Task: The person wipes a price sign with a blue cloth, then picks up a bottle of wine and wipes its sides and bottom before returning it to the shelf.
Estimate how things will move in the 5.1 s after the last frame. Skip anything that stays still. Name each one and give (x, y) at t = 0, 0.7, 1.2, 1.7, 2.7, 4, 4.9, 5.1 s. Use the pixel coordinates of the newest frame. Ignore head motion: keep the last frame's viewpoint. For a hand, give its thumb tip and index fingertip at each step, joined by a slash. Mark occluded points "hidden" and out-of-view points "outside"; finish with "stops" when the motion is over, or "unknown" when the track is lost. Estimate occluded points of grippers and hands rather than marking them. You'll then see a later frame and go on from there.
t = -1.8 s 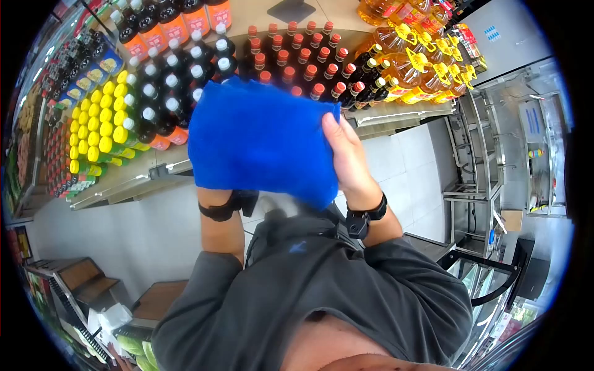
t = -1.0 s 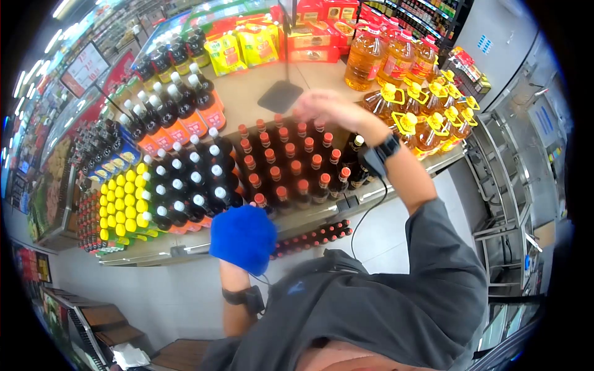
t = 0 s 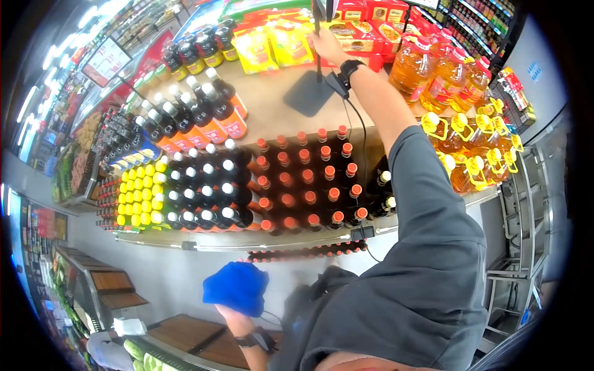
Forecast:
blue cloth: (236, 288) (199, 288) (191, 275) (260, 331) (419, 301) hidden (217, 342) (198, 330)
price sign on black stand: (317, 28) outside (149, 303) (253, 341) (496, 244) (195, 316) (212, 256) (206, 263)
left hand: (245, 272)/(248, 273) (186, 266)/(190, 276) (148, 251)/(179, 234) (225, 345)/(240, 297) (466, 303)/(451, 248) (209, 312)/(225, 286) (207, 349)/(195, 316) (180, 330)/(178, 306)
right hand: (311, 32)/(312, 36) outside/(313, 29) (248, 296)/(251, 279) (290, 285)/(297, 270) (395, 264)/(390, 243) (289, 306)/(288, 292) (298, 259)/(302, 257) (299, 263)/(303, 264)

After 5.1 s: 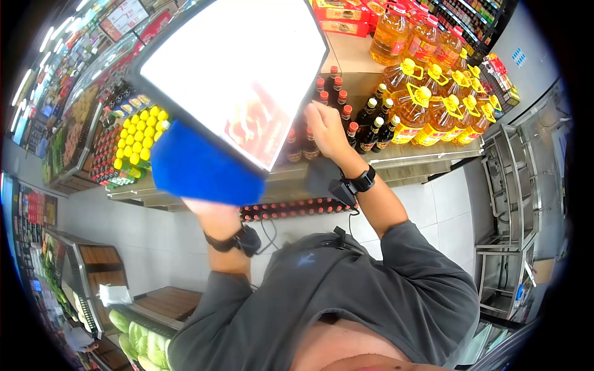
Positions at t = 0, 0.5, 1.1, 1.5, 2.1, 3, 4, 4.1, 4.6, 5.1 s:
blue cloth: (202, 170) (246, 30) (240, 75) (171, 139) (312, 181) (276, 47) (303, 73) (304, 78) (311, 90) (344, 94)
price sign on black stand: (237, 79) (350, 78) (308, 76) (319, 97) (281, 67) (356, 147) (421, 81) (426, 77) (422, 83) (311, 86)
left hand: (183, 163)/(190, 136) (249, 20)/(271, 6) (228, 68)/(245, 40) (122, 144)/(141, 86) (327, 252)/(320, 165) (261, 44)/(275, 28) (301, 40)/(312, 38) (295, 44)/(311, 42) (294, 57)/(308, 61) (314, 60)/(336, 67)
right hand: (307, 107)/(309, 118) (315, 118)/(314, 141) (331, 107)/(332, 124) (333, 123)/(331, 141) (328, 146)/(331, 159) (334, 169)/(331, 176) (361, 126)/(354, 145) (364, 124)/(356, 144) (353, 114)/(347, 136) (325, 110)/(317, 124)

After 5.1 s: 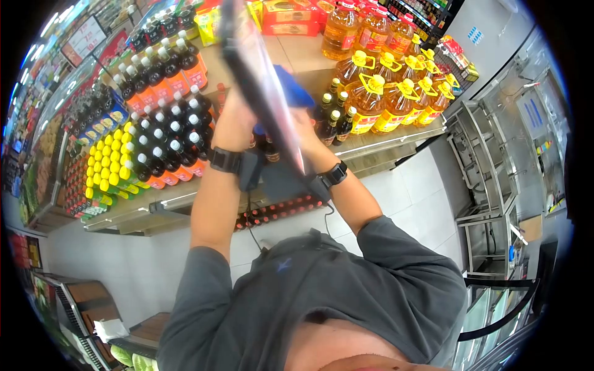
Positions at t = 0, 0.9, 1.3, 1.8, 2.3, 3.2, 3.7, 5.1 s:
blue cloth: (293, 90) (194, 165) (136, 160) (141, 182) (156, 198) (246, 116) (335, 90) (246, 213)
price sign on black stand: (263, 88) (223, 74) (219, 92) (257, 128) (269, 149) (263, 143) (271, 158) (323, 125)
left hand: (261, 62)/(283, 66) (168, 148)/(177, 123) (114, 147)/(122, 123) (110, 183)/(133, 172) (154, 202)/(148, 183) (261, 125)/(228, 118) (340, 105)/(319, 92) (223, 183)/(239, 189)
right hand: (278, 109)/(273, 123) (269, 114)/(272, 121) (270, 131)/(275, 131) (284, 163)/(283, 167) (289, 192)/(284, 195) (271, 203)/(274, 200) (275, 208)/(275, 204) (336, 62)/(323, 67)

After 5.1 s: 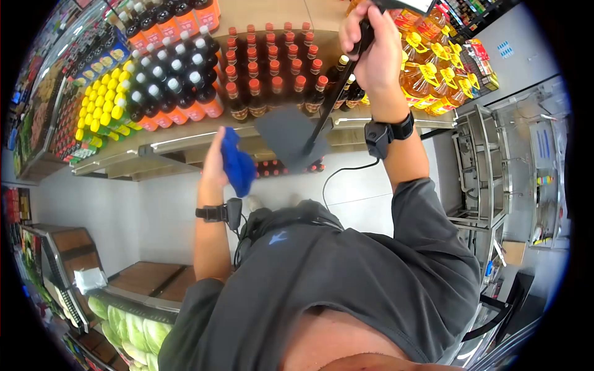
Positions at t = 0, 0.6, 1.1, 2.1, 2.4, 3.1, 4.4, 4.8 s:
blue cloth: (238, 163) (246, 138) (234, 119) (160, 51) (183, 56) (208, 22) (264, 50) (236, 107)
price sign on black stand: (345, 74) (315, 19) outside hidden outside outside outside outside
left hand: (218, 126)/(234, 136) (250, 91)/(260, 99) (232, 83)/(240, 86) (139, 30)/(163, 5) (164, 36)/(177, 21) outside (212, 10)/outside (215, 80)/(235, 75)

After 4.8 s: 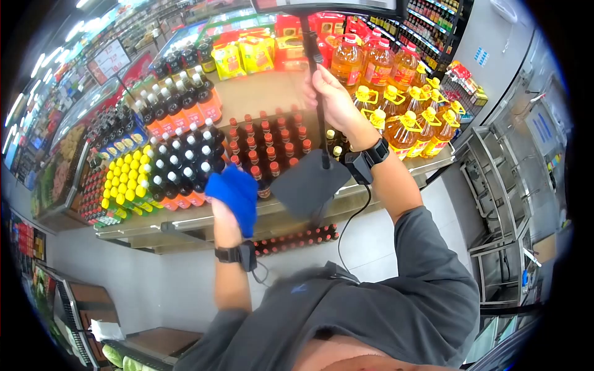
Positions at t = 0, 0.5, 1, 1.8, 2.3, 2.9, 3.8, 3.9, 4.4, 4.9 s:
blue cloth: (236, 195) (257, 201) (209, 218) (178, 225) (197, 225) (209, 203) (206, 206) (206, 208) stops
price sign on black stand: (314, 60) (283, 46) (226, 68) outside (228, 23) (235, 47) (232, 63) (232, 64) (231, 66) (229, 58)
left hand: (218, 174)/(232, 170) (246, 176)/(259, 172) (196, 197)/(212, 191) (169, 212)/(177, 208) (181, 216)/(188, 210) (196, 194)/(203, 190) (196, 200)/(201, 196) (196, 202)/(200, 198) (193, 203)/(198, 199) (188, 204)/(196, 201)
right hand: (314, 71)/(308, 79) (298, 54)/(288, 63) (271, 36)/(267, 42) (230, 35)/(232, 39) (228, 51)/(233, 53) (239, 84)/(244, 80) (236, 101)/(234, 93) (235, 100)/(234, 92) (235, 95)/(232, 88) (233, 89)/(234, 85)

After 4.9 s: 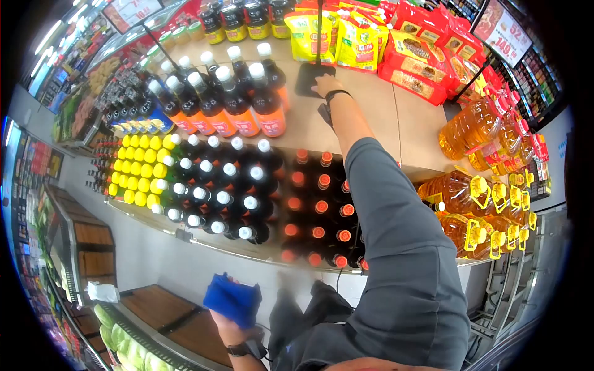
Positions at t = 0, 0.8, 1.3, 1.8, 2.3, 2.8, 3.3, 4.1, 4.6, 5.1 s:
blue cloth: (233, 301) (206, 317) (199, 324) (193, 331) (222, 357) (282, 370) outside outside outside outside
price sign on black stand: (319, 39) (306, 102) (306, 102) hidden hidden hidden hidden hidden hidden hidden
left hand: (214, 286)/(224, 280) (210, 316)/(214, 303) unknown
right hand: (312, 86)/(315, 79) (458, 176)/(456, 153) unknown

